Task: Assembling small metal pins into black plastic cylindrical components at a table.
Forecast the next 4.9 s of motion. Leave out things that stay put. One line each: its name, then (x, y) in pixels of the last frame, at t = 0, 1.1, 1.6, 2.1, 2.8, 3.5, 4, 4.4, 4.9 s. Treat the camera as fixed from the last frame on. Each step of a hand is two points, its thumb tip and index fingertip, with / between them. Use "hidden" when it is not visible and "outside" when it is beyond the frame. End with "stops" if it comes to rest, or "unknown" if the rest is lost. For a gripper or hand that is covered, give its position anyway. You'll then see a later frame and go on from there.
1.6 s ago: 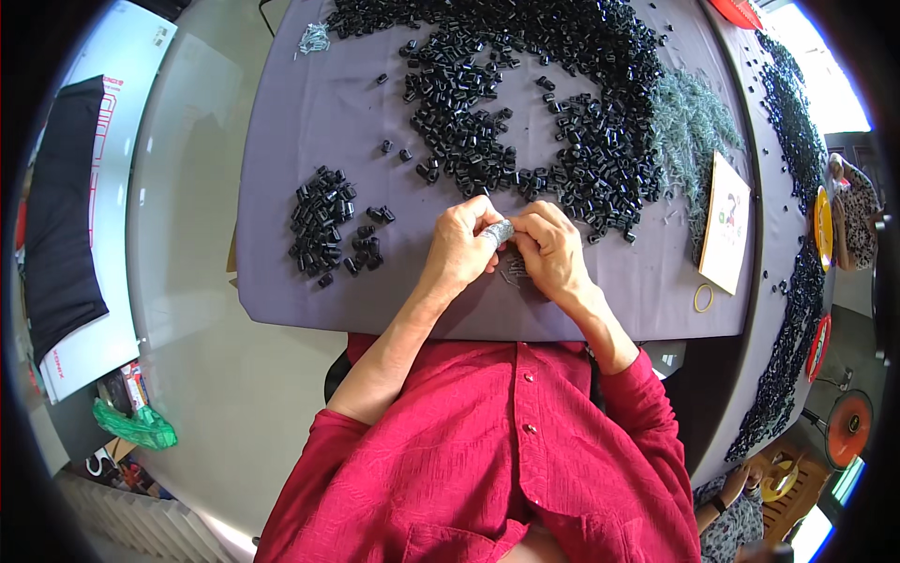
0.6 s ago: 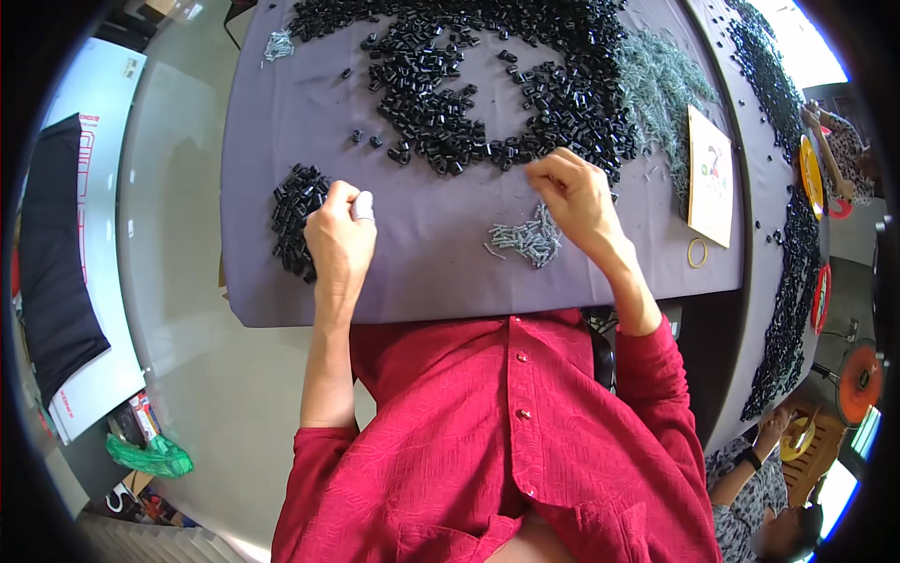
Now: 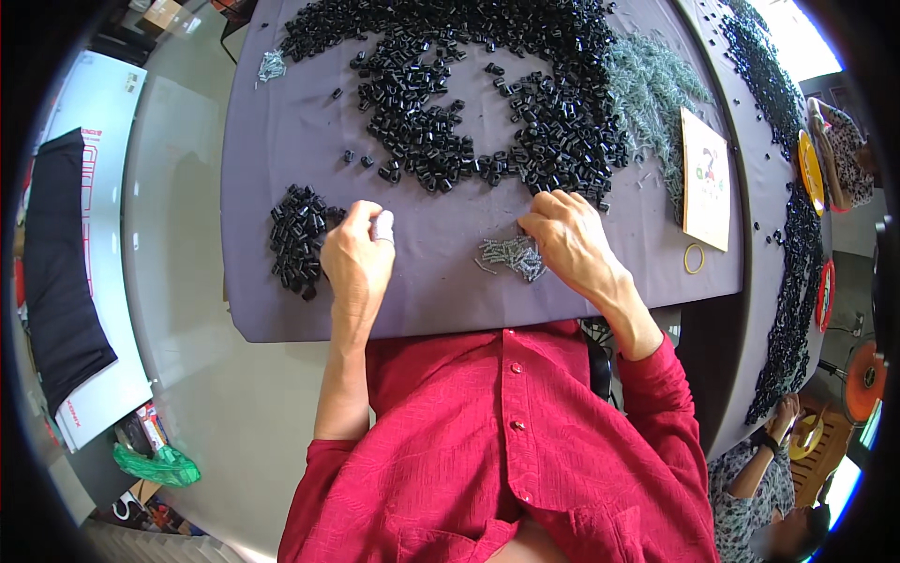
small metal pin: hidden hidden hidden hidden hidden (523, 211) (502, 200) (498, 194) hidden
left hand: (387, 215)/(378, 215) (509, 128)/(512, 122) (513, 139)/(511, 133) (498, 129)/(497, 122) (510, 124)/(514, 122) (503, 148)/(515, 139) (492, 198)/(502, 184) (481, 202)/(489, 186) (481, 219)/(489, 206)
right hand: (538, 230)/(529, 226) (539, 227)/(531, 214) (535, 228)/(526, 215) (532, 231)/(523, 216) (535, 229)/(524, 217) (539, 213)/(535, 202) (516, 202)/(509, 192) (508, 207)/(504, 191) (504, 216)/(500, 204)

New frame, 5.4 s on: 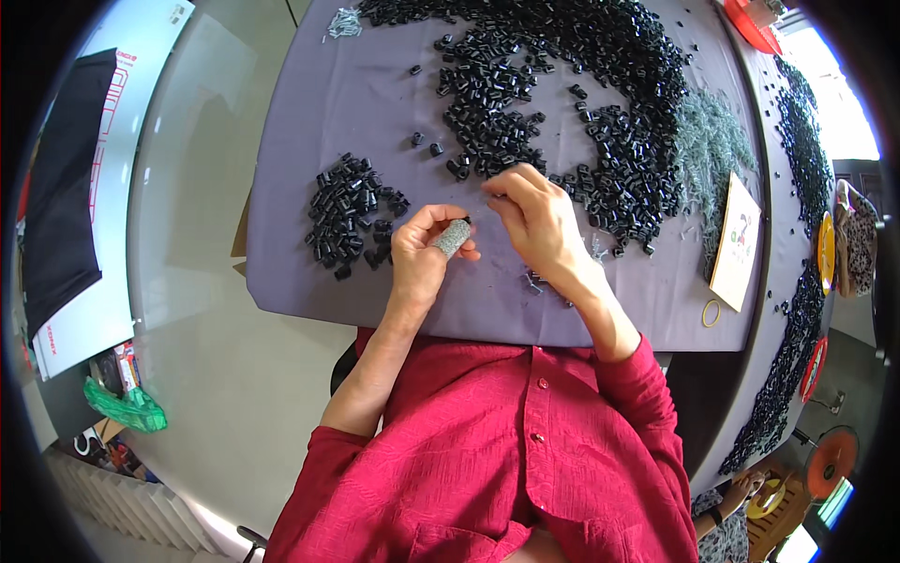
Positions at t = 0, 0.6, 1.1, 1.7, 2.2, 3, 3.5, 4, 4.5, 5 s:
black plastic cylinder: (467, 221) (457, 213) (468, 210) (505, 215) (506, 220) (508, 227) hidden hidden hidden hidden
black plastic cylinder: (458, 169) (448, 164) (483, 171) (517, 213) (513, 220) hidden hidden hidden hidden hidden
left hand: (461, 227)/(467, 213) (448, 219)/(452, 205) (461, 216)/(465, 202) (496, 222)/(501, 207) (493, 226)/(505, 212) (499, 226)/(514, 216) (513, 227)/(510, 221) (512, 229)/(513, 230) (512, 233)/(515, 230) (482, 223)/(477, 221)
right hand: (496, 205)/(489, 191) (469, 179)/(467, 173) (499, 179)/(488, 168) (524, 214)/(514, 205) (521, 222)/(513, 210) (519, 231)/(512, 218) (525, 241)/(517, 213) (530, 238)/(525, 229) (529, 236)/(530, 232) (602, 211)/(600, 201)

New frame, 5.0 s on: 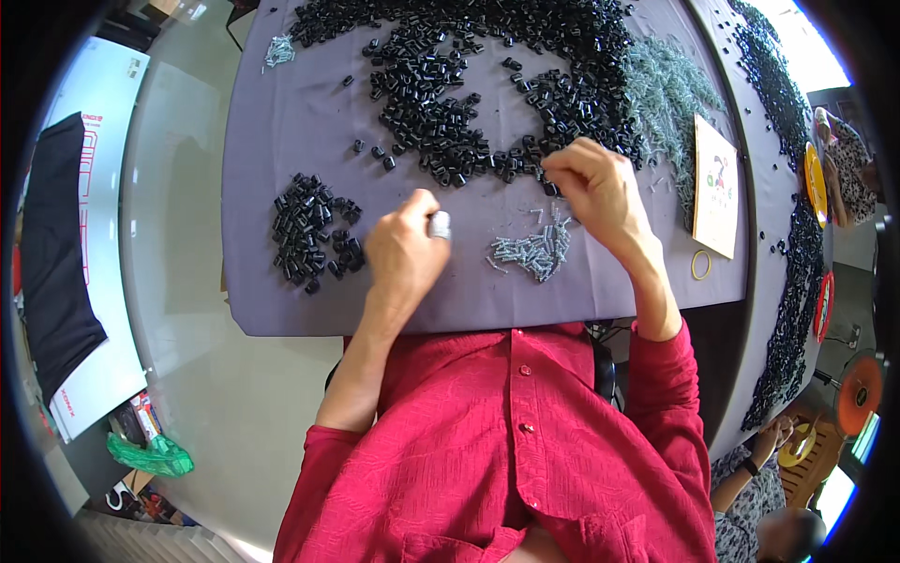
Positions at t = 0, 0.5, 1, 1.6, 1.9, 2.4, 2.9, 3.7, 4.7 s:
black plastic cylinder: hidden hidden hidden hidden hidden hidden (500, 159) (496, 186) (489, 188)
small metal pin: hidden hidden hidden hidden hidden hidden (517, 174) (498, 192) (494, 187)
left hand: (439, 214)/(432, 214) (380, 214)/(372, 210) (364, 154)/(357, 132) (452, 117)/(451, 110) (440, 125)/(441, 120) (467, 127)/(465, 118) (486, 158)/(492, 145) (482, 189)/(487, 180) (478, 189)/(482, 180)
right hand: (555, 178)/(551, 168) (537, 214)/(538, 213) (538, 208)/(543, 202) (531, 211)/(534, 207) (534, 212)/(534, 205) (540, 211)/(534, 197) (523, 182)/(519, 173) (510, 197)/(507, 188) (507, 191)/(505, 175)

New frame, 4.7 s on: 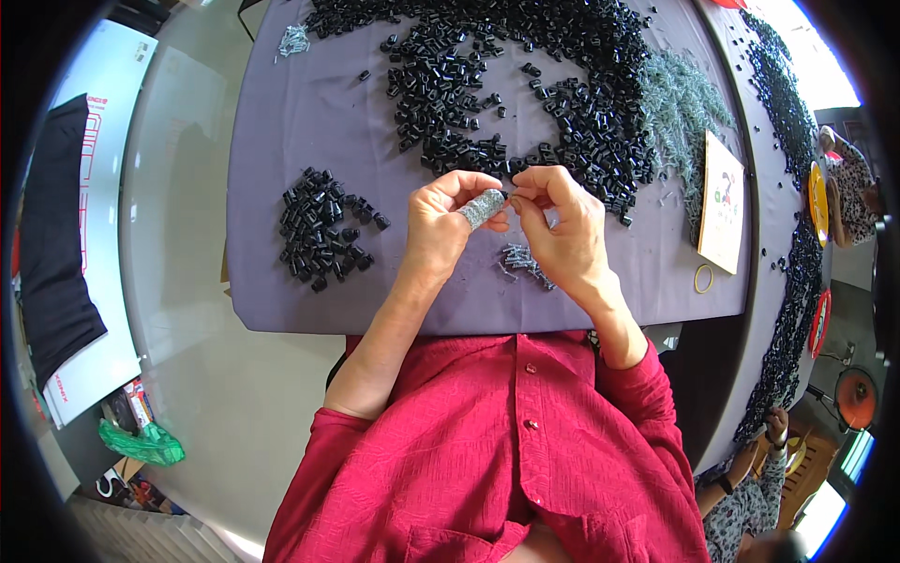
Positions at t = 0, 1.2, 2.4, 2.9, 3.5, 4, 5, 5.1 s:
black plastic cylinder: (505, 193) (482, 196) (507, 195) (496, 209) hidden hidden (397, 219) (394, 221)
black plastic cylinder: hidden (494, 142) (521, 197) (502, 209) hidden hidden hidden hidden
left hand: (493, 193)/(498, 185) (461, 196)/(464, 185) (500, 197)/(505, 188) (485, 213)/(494, 199) (478, 218)/(481, 214) (479, 219)/(481, 221) (412, 223)/(405, 215) (410, 224)/(404, 216)
right hand: (523, 198)/(522, 182) (511, 139)/(494, 132) (524, 201)/(519, 188) (507, 214)/(500, 199) (498, 225)/(481, 207) (493, 223)/(490, 220) (561, 228)/(557, 224) (560, 229)/(554, 225)

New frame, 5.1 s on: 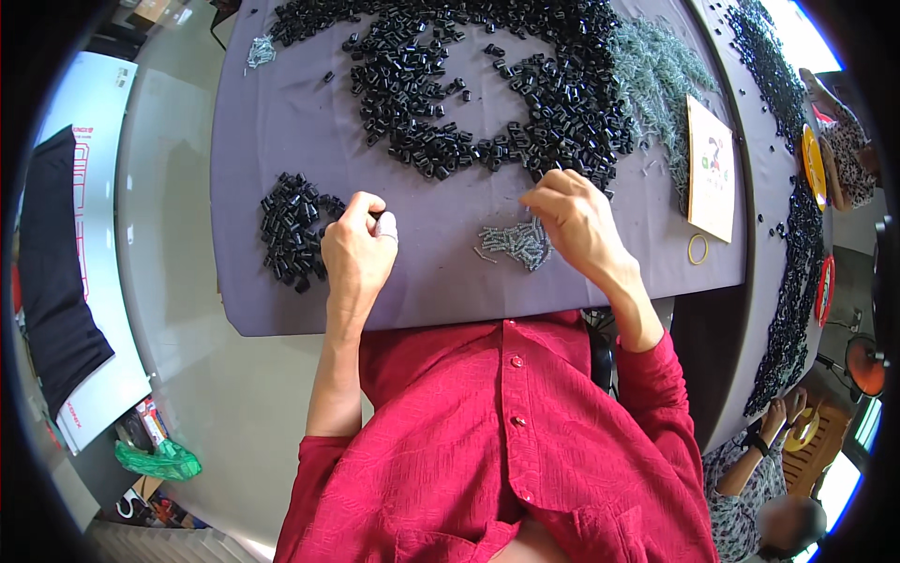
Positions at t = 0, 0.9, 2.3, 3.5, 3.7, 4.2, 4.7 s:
black plastic cylinder: (375, 217) hidden (356, 217) stops
black plastic cylinder: hidden hidden (494, 176) (449, 176) (443, 176) (449, 173) (479, 188)
black plastic cylinder: hidden hidden hidden hidden (461, 89) (493, 121) (500, 184)
left hand: (387, 217)/(380, 210) (435, 111)/(428, 113) (485, 177)/(496, 167) (436, 184)/(441, 171) (432, 186)/(437, 174) (439, 182)/(446, 168) (470, 192)/(477, 179)
right hand: (538, 208)/(531, 204) (533, 217)/(537, 216) (510, 181)/(504, 169) (471, 85)/(467, 78) (468, 88)/(464, 77) (496, 126)/(491, 111) (504, 189)/(500, 172)

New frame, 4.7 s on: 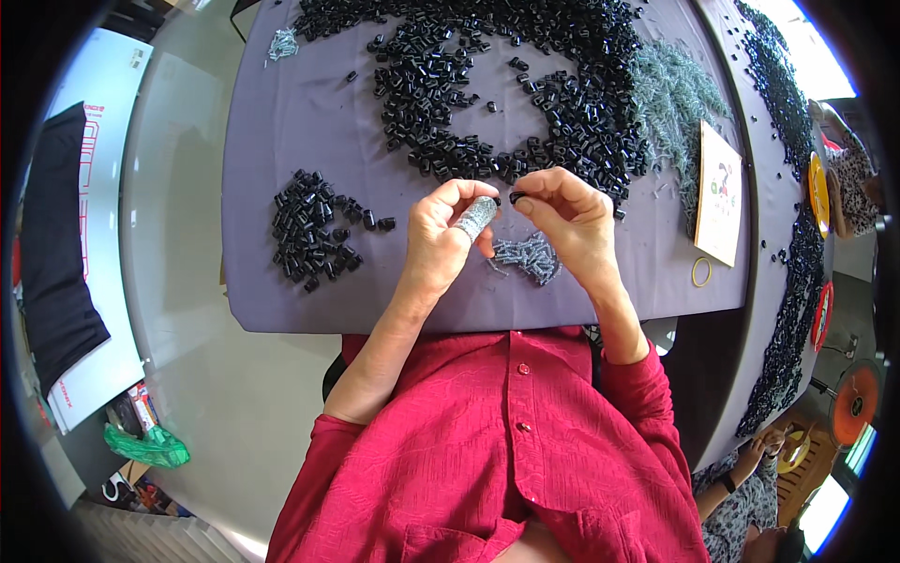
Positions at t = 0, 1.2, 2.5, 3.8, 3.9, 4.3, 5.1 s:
black plastic cylinder: (496, 201) (483, 212) hidden (382, 213) stops
left hand: (487, 204)/(494, 192) (478, 213)/(483, 208) (481, 227)/(484, 218) (498, 175)/(501, 161) (497, 177)/(500, 162) (501, 176)/(495, 170) (498, 218)/(502, 210)
right hand: (521, 204)/(519, 187) (498, 219)/(488, 204) (507, 227)/(506, 221) (545, 237)/(537, 227) (545, 237)/(539, 229) (543, 228)/(546, 221) (536, 220)/(534, 212)

